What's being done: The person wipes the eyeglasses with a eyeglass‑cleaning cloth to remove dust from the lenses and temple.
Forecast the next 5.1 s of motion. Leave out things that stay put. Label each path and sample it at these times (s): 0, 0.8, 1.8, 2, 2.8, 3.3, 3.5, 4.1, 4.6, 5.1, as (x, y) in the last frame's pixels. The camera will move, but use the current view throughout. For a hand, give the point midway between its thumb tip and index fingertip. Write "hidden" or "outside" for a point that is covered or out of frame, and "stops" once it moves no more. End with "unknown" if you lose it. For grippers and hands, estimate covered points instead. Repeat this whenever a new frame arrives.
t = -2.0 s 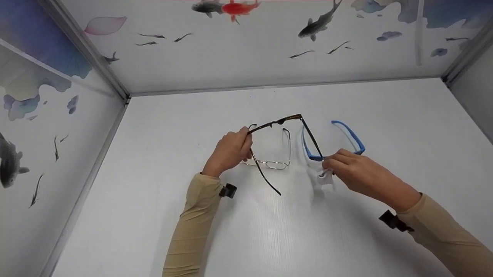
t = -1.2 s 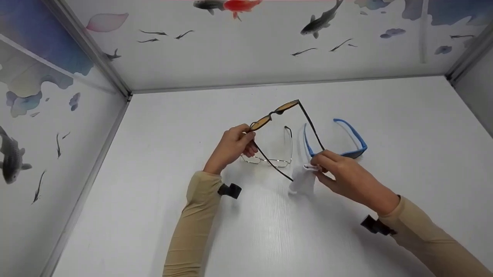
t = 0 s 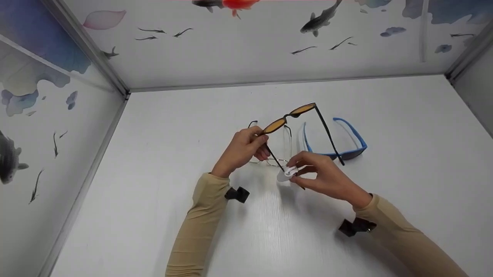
black glasses with amber lenses: (288, 116) (300, 126) (289, 118) (286, 118) (276, 111) (285, 118) (293, 130) (296, 132) (291, 130) (276, 127)
white cleaning cloth: (287, 175) (284, 155) (294, 180) (298, 182) (305, 183) (293, 172) (290, 168) (276, 159) (295, 169) (310, 165)
left hand: (273, 142) (284, 149) (275, 143) (272, 142) (265, 139) (273, 145) (276, 148) (280, 149) (272, 148) (259, 145)
right hand: (292, 175) (286, 152) (298, 179) (303, 182) (312, 182) (301, 172) (296, 165) (283, 156) (301, 160) (324, 159)

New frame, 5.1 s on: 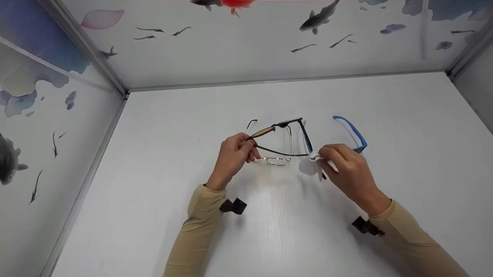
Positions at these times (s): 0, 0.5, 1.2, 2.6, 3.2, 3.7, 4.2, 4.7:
black glasses with amber lenses: (276, 126) (235, 116) (183, 110) (205, 137) stops
white cleaning cloth: (310, 164) (331, 155) (339, 156) (337, 158) (337, 157) (338, 156) (338, 156) (343, 155)
left hand: (259, 145) (221, 136) (171, 129) (201, 149) (203, 160) (228, 152) (241, 155) (240, 154)
right hand: (324, 158) (344, 151) (349, 152) (350, 155) (348, 154) (348, 152) stops

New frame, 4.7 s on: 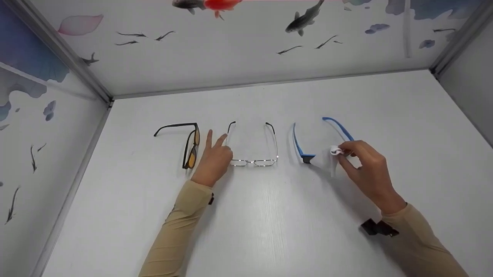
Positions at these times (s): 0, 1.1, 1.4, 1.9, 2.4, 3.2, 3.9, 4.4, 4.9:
silver wire-frame glasses: (250, 162) (280, 142) (283, 140) (285, 142) (288, 144) (291, 143) (291, 146) (293, 141) (290, 139)
white cleaning cloth: (333, 158) (334, 155) (328, 154) (295, 152) (281, 151) (281, 149) (282, 144) (294, 146) (287, 152)
left hand: (230, 160) (265, 165) (271, 167) (277, 170) (280, 170) (282, 165) (282, 158) (277, 154) (273, 151)
right hand: (341, 154) (342, 148) (335, 144) (302, 150) (286, 157) (288, 154) (291, 147) (297, 149) (292, 155)

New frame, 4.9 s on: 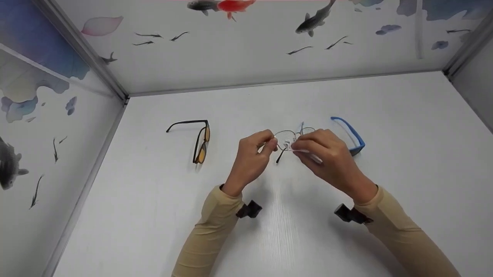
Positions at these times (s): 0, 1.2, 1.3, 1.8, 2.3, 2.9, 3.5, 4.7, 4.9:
silver wire-frame glasses: (297, 134) (294, 134) (295, 135) (289, 133) (290, 133) (284, 127) (298, 123) (292, 125) (293, 127)
white cleaning cloth: (294, 148) (324, 142) (323, 139) (307, 142) (299, 137) (296, 156) (297, 136) (283, 130) (278, 131)
left hand: (280, 146) (273, 143) (276, 144) (270, 138) (270, 138) (265, 133) (276, 142) (286, 154) (284, 153)
right hand: (299, 151) (321, 136) (319, 133) (306, 142) (299, 139) (299, 153) (303, 136) (290, 132) (283, 135)

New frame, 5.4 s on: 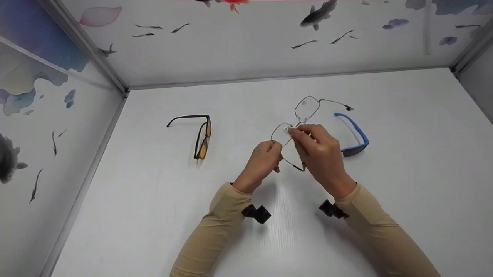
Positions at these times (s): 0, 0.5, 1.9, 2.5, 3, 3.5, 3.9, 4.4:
silver wire-frame glasses: (296, 123) (300, 127) (299, 132) (303, 136) stops
white cleaning cloth: (290, 130) (285, 149) (284, 151) (312, 129) (310, 134) (307, 134) (321, 130) (311, 135)
left hand: (283, 151) (284, 152) (283, 157) (287, 161) stops
right hand: (294, 136) (291, 148) (292, 151) (318, 130) (317, 130) (313, 133) (325, 127) (316, 133)

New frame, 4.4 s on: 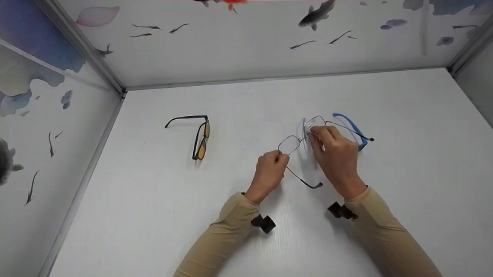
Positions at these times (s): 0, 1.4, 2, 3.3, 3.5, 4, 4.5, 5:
silver wire-frame glasses: (303, 138) (297, 138) (297, 138) (283, 130) (289, 133) (299, 140) (293, 133) (266, 123)
white cleaning cloth: (310, 135) (312, 124) (312, 134) (337, 156) (334, 151) (333, 138) (331, 140) (328, 165)
left hand: (286, 163) (283, 164) (280, 162) (264, 154) (268, 157) (274, 161) (267, 155) (248, 148)
right hand: (315, 134) (316, 126) (318, 136) (345, 145) (341, 141) (337, 130) (338, 129) (335, 152)

